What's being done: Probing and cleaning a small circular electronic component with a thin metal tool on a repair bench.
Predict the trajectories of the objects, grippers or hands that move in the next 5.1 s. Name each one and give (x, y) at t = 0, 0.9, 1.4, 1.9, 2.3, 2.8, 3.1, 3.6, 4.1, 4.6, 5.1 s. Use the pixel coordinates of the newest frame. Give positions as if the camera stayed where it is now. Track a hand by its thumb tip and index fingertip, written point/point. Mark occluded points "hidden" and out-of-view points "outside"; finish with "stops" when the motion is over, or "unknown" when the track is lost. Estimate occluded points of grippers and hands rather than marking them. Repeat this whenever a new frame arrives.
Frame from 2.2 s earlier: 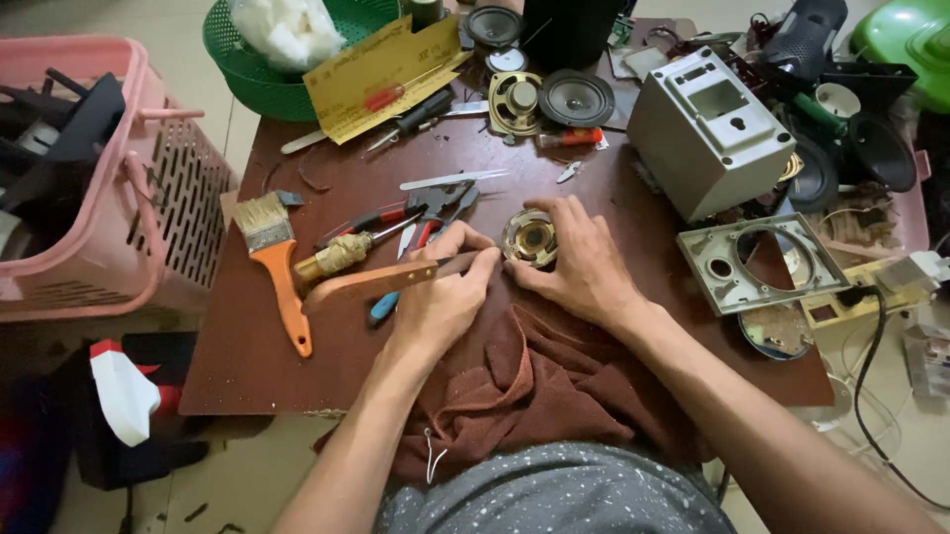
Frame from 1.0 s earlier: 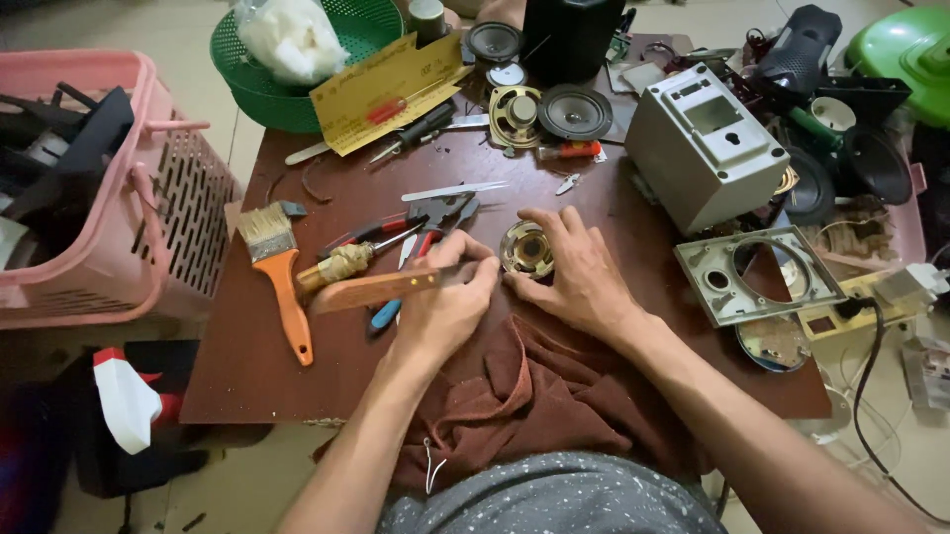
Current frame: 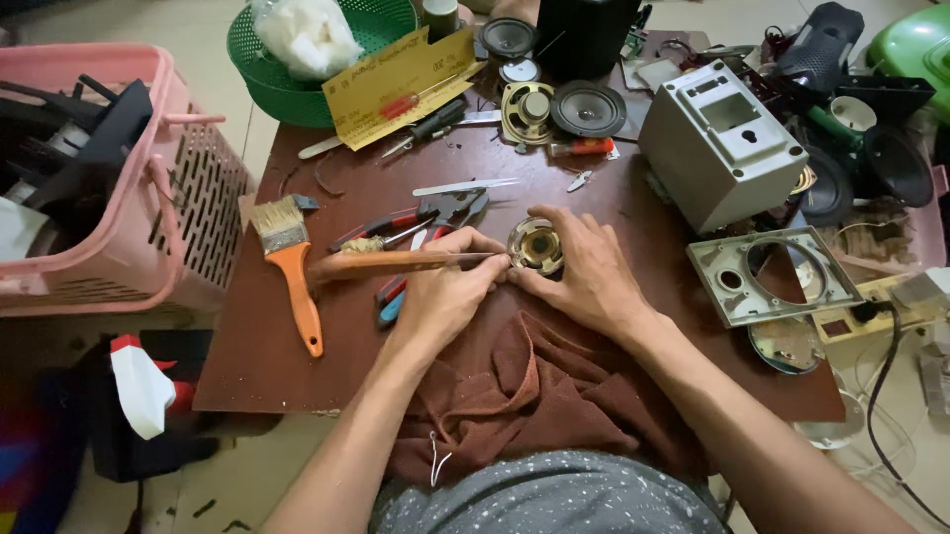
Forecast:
wooden-handled knife: (410, 261) (415, 237) (413, 234) (410, 233) (412, 246) (413, 250) (410, 249) (411, 248) (410, 244) (418, 237) (410, 251)

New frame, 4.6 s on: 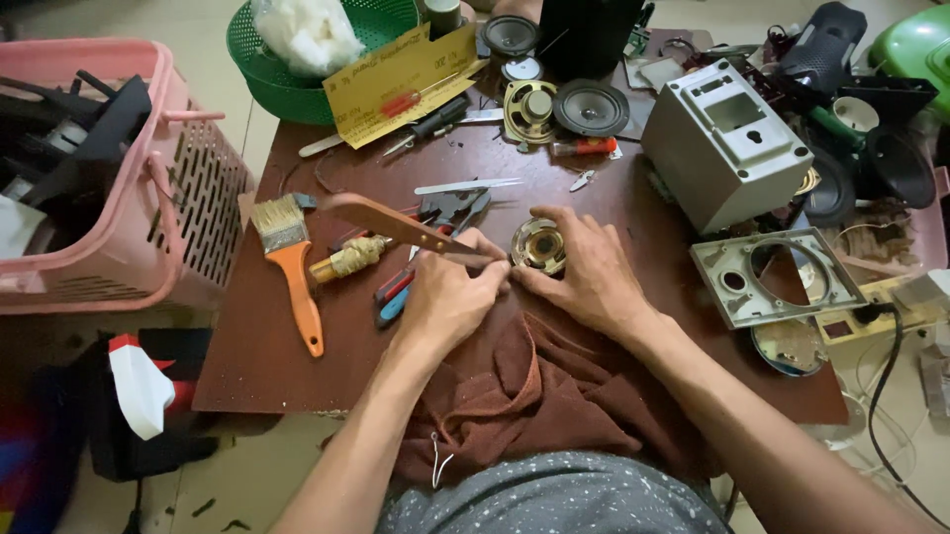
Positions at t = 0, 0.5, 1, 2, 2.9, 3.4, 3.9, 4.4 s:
wooden-handled knife: (419, 234) (411, 249) (415, 247) (419, 256) (422, 259) (421, 269) (424, 254) (424, 207)

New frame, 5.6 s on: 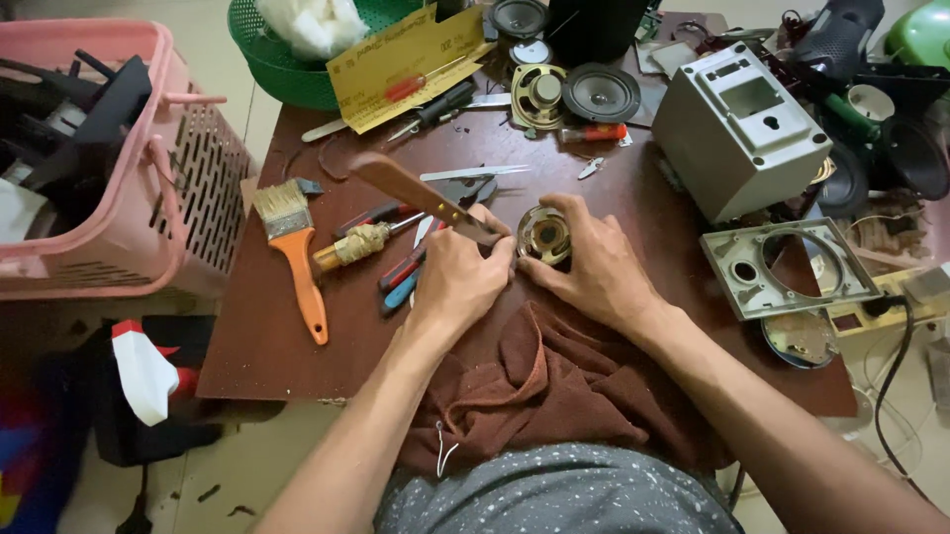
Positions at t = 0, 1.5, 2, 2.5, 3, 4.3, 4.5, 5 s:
wooden-handled knife: (436, 205) (433, 224) (430, 229) (445, 218) (440, 246) (408, 217) (412, 215) (421, 202)
left hand: (505, 238)/(507, 237) (513, 248)/(509, 242) (519, 250)/(514, 246) (517, 239)/(513, 234) (523, 251)/(518, 248) (509, 235)/(502, 229) stops

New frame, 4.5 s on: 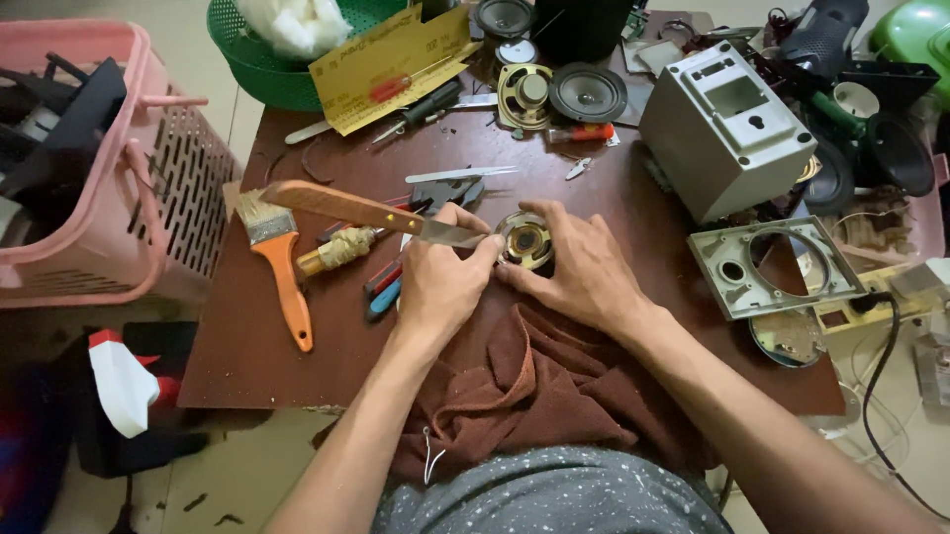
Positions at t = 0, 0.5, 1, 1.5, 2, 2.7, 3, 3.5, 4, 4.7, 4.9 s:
wooden-handled knife: (396, 220) (405, 206) (403, 193) (409, 218) (406, 194) (406, 208) (410, 221) (409, 227) (408, 227) (404, 207) (408, 196)
left hand: (496, 240)/(487, 232) (500, 233)/(490, 229) (498, 245)/(492, 239) (501, 236)/(496, 231) (497, 242)/(492, 235) (495, 241)/(492, 236) (498, 238)/(494, 233) (502, 243)/(497, 238) (499, 246)/(494, 241) (496, 224)/(488, 231) (493, 220)/(486, 228)

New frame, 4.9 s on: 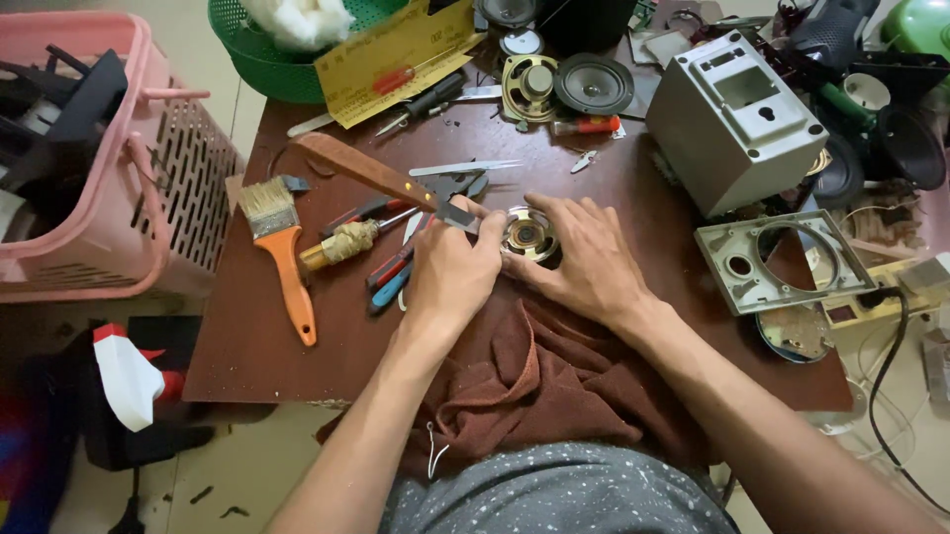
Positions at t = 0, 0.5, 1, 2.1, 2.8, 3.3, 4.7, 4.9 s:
wooden-handled knife: (413, 190) (399, 176) (394, 193) (436, 217) (421, 199) (401, 163) (411, 205) (420, 191)

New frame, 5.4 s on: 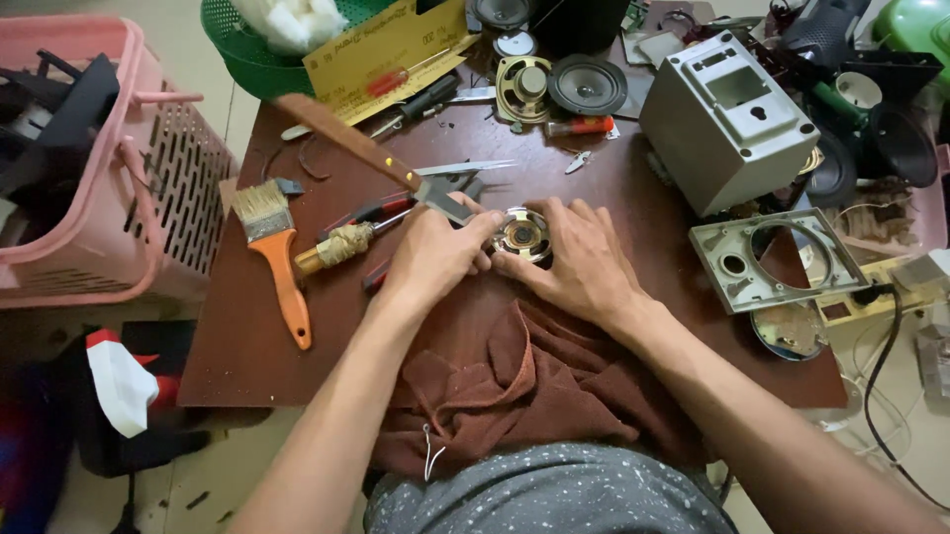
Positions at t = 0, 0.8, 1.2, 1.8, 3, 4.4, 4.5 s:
wooden-handled knife: (399, 172) (525, 323) (456, 306) (387, 307) (395, 289) (392, 264) (394, 269)
left hand: (498, 218)/(492, 225) (473, 233)/(480, 218) (471, 226)/(464, 180) (497, 237)/(498, 259) (498, 235)/(486, 250) stops

